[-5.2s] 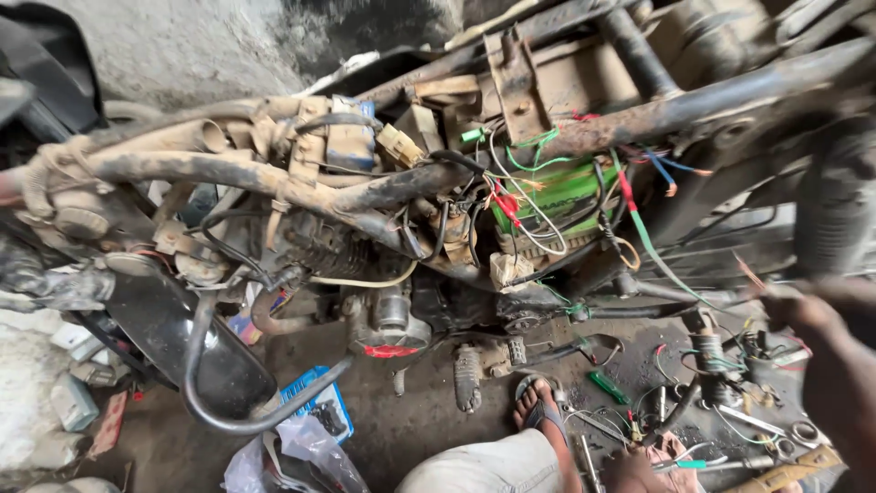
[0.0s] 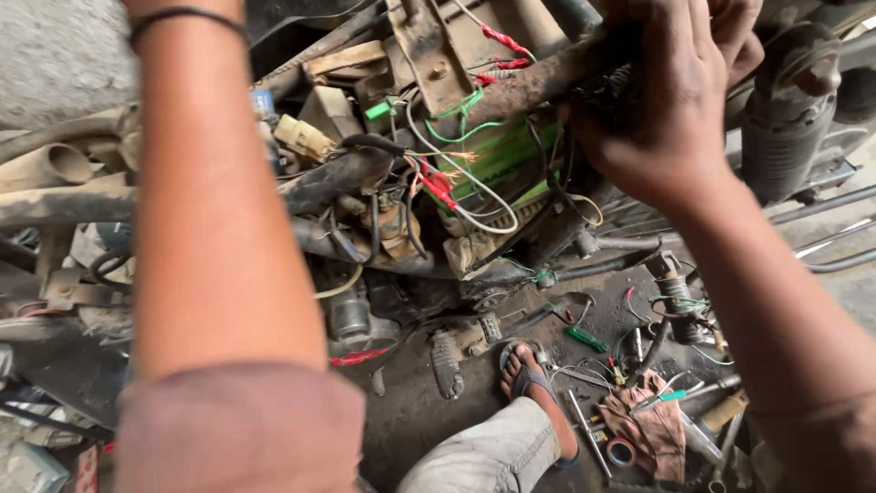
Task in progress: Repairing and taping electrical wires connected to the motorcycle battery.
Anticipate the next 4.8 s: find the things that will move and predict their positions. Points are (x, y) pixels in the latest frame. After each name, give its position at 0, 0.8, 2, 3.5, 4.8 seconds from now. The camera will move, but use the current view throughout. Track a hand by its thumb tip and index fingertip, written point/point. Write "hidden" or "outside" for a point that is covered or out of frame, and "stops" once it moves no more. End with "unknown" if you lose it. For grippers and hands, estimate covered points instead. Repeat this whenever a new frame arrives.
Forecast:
white wire with green sleeve and red tape: (476, 21) outside (419, 101) (490, 101) hidden
left hand: outside/(106, 1) (269, 19)/(232, 63) (385, 86)/(423, 104) (369, 125)/(384, 103) (410, 138)/(417, 118)
right hand: (596, 113)/(623, 21) (415, 21)/outside (440, 87)/(405, 47) (521, 79)/(520, 69) (481, 99)/(467, 57)

